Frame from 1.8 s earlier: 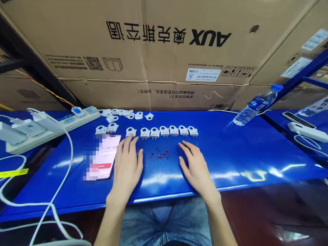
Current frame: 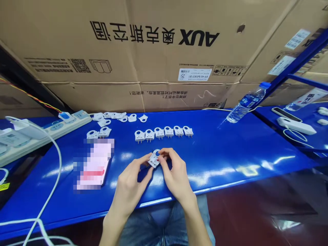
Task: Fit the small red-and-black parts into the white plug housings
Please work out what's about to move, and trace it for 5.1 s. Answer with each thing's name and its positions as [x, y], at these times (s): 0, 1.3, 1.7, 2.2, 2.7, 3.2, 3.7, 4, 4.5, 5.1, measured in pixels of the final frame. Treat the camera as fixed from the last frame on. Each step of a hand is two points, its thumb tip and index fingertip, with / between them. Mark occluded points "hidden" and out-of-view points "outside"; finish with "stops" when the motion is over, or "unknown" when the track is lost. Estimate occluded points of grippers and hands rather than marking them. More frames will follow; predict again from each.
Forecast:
white plug housing: [155, 159] [159, 160] [157, 159] [158, 159] [158, 160] [157, 161] [158, 160] [157, 158] [132, 147] [126, 139]
small red-and-black wired part: [158, 159] [159, 159] [158, 159] [157, 159] [158, 160] [156, 161] [156, 161] [156, 159] [131, 149] hidden
left hand: [151, 168]/[151, 156] [153, 171]/[157, 157] [152, 171]/[157, 159] [151, 170]/[155, 162] [151, 170]/[156, 163] [150, 170]/[155, 164] [149, 169]/[154, 164] [149, 168]/[156, 160] [131, 155]/[132, 149] [124, 142]/[126, 141]
right hand: [162, 156]/[158, 155] [163, 157]/[160, 151] [163, 158]/[159, 150] [161, 159]/[158, 150] [162, 158]/[160, 153] [162, 159]/[155, 158] [160, 160]/[156, 154] [161, 161]/[158, 148] [162, 161]/[158, 149] [168, 160]/[161, 152]

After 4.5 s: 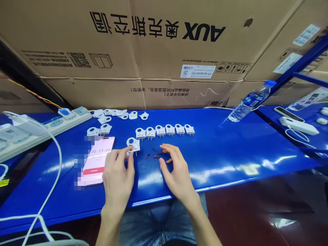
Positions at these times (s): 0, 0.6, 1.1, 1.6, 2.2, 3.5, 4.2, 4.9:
white plug housing: [133, 144] [127, 137] [125, 136] stops
white plug housing: [140, 133] [140, 133] [140, 133] [140, 138] [156, 151] [163, 156] [145, 146] [137, 136]
small red-and-black wired part: [132, 146] hidden hidden hidden [125, 138] stops
small red-and-black wired part: hidden [162, 152] [162, 152] [162, 153] [164, 153] [161, 157] [144, 148] [137, 137]
left hand: [132, 152]/[133, 146] [125, 140]/[127, 138] [137, 140]/[138, 133] [137, 144]/[139, 140] [150, 160]/[154, 155] [156, 166]/[163, 160] [141, 154]/[142, 149] [134, 139]/[136, 137]
right hand: [163, 159]/[159, 147] [170, 158]/[162, 150] [169, 157]/[163, 151] [169, 155]/[163, 155] [168, 154]/[165, 154] [166, 157]/[160, 156] [168, 157]/[163, 151] [164, 159]/[160, 153]

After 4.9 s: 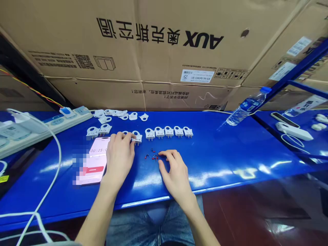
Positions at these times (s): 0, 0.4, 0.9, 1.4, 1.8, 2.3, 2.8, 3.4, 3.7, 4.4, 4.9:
white plug housing: [150, 134] [150, 134] [149, 137] [149, 141] [148, 148] [153, 151] [159, 156] stops
left hand: [134, 139]/[135, 137] [137, 139]/[138, 133] [145, 142]/[146, 139] [143, 144]/[146, 141] [144, 157]/[147, 150] [149, 162]/[153, 155] [155, 166]/[161, 159] [157, 169]/[163, 162] stops
right hand: [162, 160]/[158, 154] [161, 162]/[155, 157] [160, 161]/[155, 157] [160, 162]/[157, 161] [160, 162]/[156, 156] [162, 159]/[160, 161] [164, 158]/[160, 156] stops

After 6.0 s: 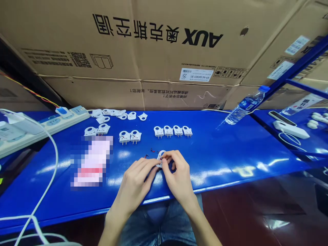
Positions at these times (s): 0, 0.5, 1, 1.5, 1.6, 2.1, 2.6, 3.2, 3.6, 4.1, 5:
white plug housing: [161, 159] [161, 158] [161, 158] [154, 153] [154, 153] [153, 152] [151, 140] [147, 133] stops
small red-and-black wired part: [160, 160] [161, 161] [160, 160] [153, 154] [153, 154] [152, 154] [150, 141] [147, 134] stops
left hand: [156, 168]/[162, 163] [157, 169]/[163, 164] [156, 168]/[162, 162] [151, 162]/[151, 156] [151, 163]/[151, 156] [150, 163]/[150, 157] [146, 161]/[147, 156] [147, 162]/[148, 156] [147, 162]/[147, 154] stops
right hand: [166, 159]/[161, 160] [165, 159]/[160, 161] [165, 159]/[160, 158] [161, 162]/[157, 158] [161, 162]/[157, 158] [160, 160]/[156, 157] [157, 144]/[155, 142] [151, 135]/[150, 134] [161, 134]/[160, 129] [163, 135]/[161, 131] [160, 138]/[158, 137]

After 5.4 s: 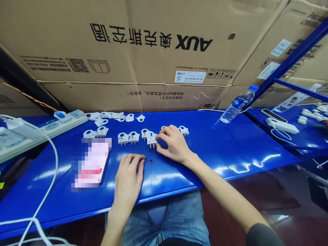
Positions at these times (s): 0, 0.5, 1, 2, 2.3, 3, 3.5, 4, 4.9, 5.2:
white plug housing: [152, 138] [155, 147] [155, 159] [156, 161] [156, 161] [156, 160] [158, 155] [162, 140] [156, 132] [156, 132]
small red-and-black wired part: [145, 158] [141, 159] [146, 158] [153, 161] [153, 161] [154, 161] [157, 157] [161, 141] [156, 133] [156, 133]
left hand: [143, 159]/[146, 159] [141, 158]/[142, 153] [144, 159]/[148, 156] [149, 163]/[152, 160] [151, 163]/[152, 162] [150, 163]/[153, 159] [149, 163]/[151, 156] [149, 163]/[149, 161] stops
right hand: [158, 142]/[156, 140] [162, 152]/[160, 150] [163, 164]/[160, 161] [164, 165]/[160, 164] [163, 166]/[159, 164] [165, 165]/[161, 164] [166, 162]/[163, 160] [167, 145]/[165, 143] [167, 135]/[166, 129] [171, 134]/[169, 131]

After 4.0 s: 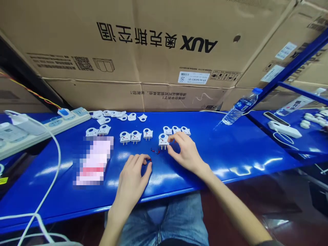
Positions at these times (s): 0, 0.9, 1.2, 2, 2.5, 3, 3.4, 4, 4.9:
white plug housing: [163, 139] [158, 131] stops
white plug housing: [168, 131] [168, 131] [168, 131] [164, 152] [163, 154] [160, 155] [159, 157] [159, 158] [160, 156]
small red-and-black wired part: [162, 141] [158, 133] stops
small red-and-black wired part: [150, 161] [150, 161] [150, 161] [150, 160] [150, 159] [151, 159] [155, 159] [156, 160] [158, 158]
right hand: [168, 146]/[167, 143] [169, 135]/[168, 129] [172, 134]/[171, 131] [170, 157]/[168, 155] [169, 160]/[166, 158] [167, 162]/[164, 159] [165, 164]/[161, 161] [164, 165]/[161, 161] [167, 162]/[163, 159]

